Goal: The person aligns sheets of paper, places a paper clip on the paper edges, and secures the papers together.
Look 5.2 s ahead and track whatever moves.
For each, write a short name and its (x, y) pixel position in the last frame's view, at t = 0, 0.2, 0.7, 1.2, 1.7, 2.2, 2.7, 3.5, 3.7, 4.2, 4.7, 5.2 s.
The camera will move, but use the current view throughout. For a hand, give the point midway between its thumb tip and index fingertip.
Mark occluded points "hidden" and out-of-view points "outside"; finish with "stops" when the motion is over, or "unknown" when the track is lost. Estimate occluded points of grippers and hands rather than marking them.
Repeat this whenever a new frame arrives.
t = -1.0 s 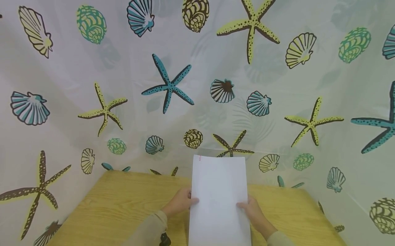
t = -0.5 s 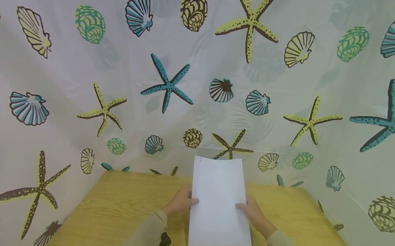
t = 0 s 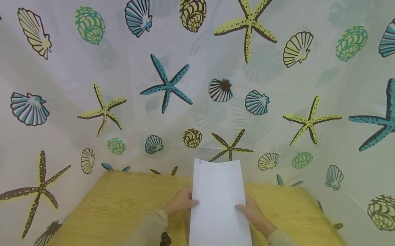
paper-clipped stack of white sheets: (218, 203) (218, 204) (217, 205) (216, 206) (215, 208) (215, 209) (214, 211) stops
left hand: (200, 197) (199, 198) (197, 200) (195, 202) (195, 204) (194, 206) (192, 208) (191, 212) stops
right hand: (237, 197) (236, 198) (235, 199) (234, 200) (232, 201) (233, 204) (234, 207) (235, 209) (235, 210) stops

